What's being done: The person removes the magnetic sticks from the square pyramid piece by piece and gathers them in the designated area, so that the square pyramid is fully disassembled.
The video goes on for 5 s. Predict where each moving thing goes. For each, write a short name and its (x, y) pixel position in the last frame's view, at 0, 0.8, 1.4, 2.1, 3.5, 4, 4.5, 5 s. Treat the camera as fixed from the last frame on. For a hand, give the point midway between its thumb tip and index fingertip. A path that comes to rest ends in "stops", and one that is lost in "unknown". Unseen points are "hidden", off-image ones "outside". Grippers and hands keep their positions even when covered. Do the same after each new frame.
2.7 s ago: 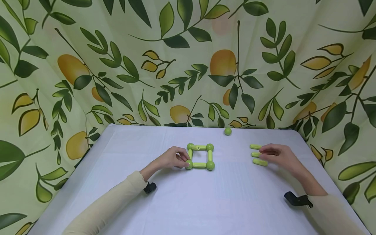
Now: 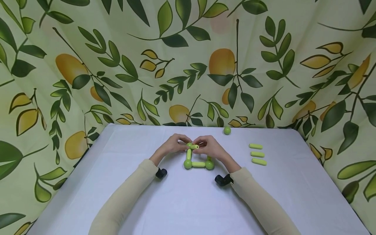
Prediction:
green magnetic stick: (194, 146) (196, 144) (206, 145) (218, 148) (257, 159) (268, 163) (264, 172) (262, 171)
right hand: (194, 149) (197, 146) (207, 147) (221, 149) (262, 160) (273, 164) (269, 173) (267, 175)

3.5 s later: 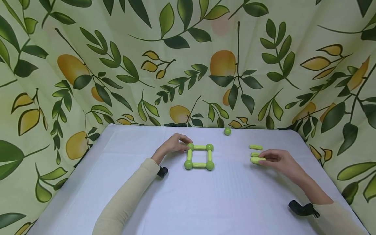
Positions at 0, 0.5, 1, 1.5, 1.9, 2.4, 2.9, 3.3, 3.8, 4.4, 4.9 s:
green magnetic stick: (258, 159) (268, 164) (264, 172) (262, 172) stops
left hand: (192, 147) (192, 147) (193, 147) (192, 147) (192, 147) (192, 147) (192, 147) (192, 147) (192, 147) (205, 146) (211, 147)
right hand: (262, 161) (273, 165) (269, 174) (267, 176) (265, 175) (266, 168) (242, 161) (226, 157) (215, 157) stops

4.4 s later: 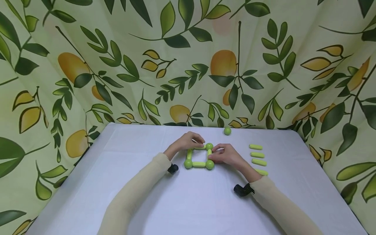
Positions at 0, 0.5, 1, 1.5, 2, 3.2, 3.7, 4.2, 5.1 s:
green magnetic stick: (209, 155) (209, 154) (210, 154) (210, 154) (210, 154) (234, 150) (250, 151) (263, 151) (277, 150)
left hand: (205, 146) (210, 146) (211, 147) (211, 147) (210, 147) (200, 149) stops
right hand: (212, 156) (212, 156) (212, 157) (212, 157) (212, 157) (238, 152) (254, 154) (269, 153) (283, 151)

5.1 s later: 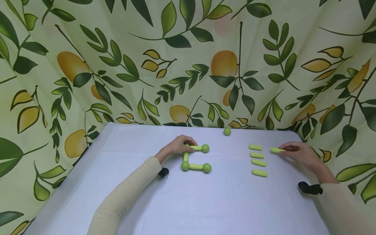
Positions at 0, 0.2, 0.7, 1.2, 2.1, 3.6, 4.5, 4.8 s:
right hand: (283, 152) (285, 152) (287, 153) (288, 153) (272, 145) (212, 150) (203, 151) (203, 151)

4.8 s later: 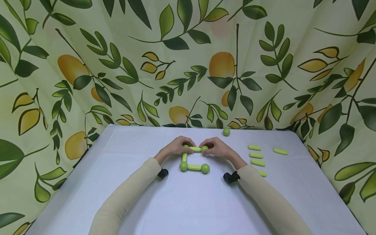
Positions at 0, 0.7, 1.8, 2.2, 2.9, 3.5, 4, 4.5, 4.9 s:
green magnetic ball: (204, 149) (212, 147) (240, 149) (251, 150) (252, 142) (241, 136) (237, 134) stops
right hand: (202, 152) (211, 149) (241, 150) (252, 150) (253, 142) (243, 135) (239, 133) (239, 133) (241, 130)

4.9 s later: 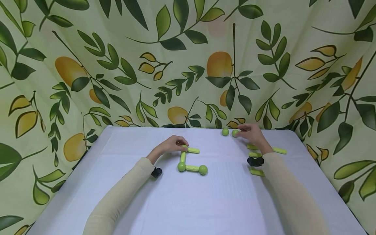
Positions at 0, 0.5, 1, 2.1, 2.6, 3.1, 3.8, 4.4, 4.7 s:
green magnetic stick: (193, 150) (193, 150) (193, 150) (193, 150) (193, 150) (195, 153) (196, 153) (206, 151) (213, 148)
right hand: (240, 130) (241, 128) (242, 134) (221, 150) (209, 149) (198, 154) (198, 156) (209, 152) (216, 150)

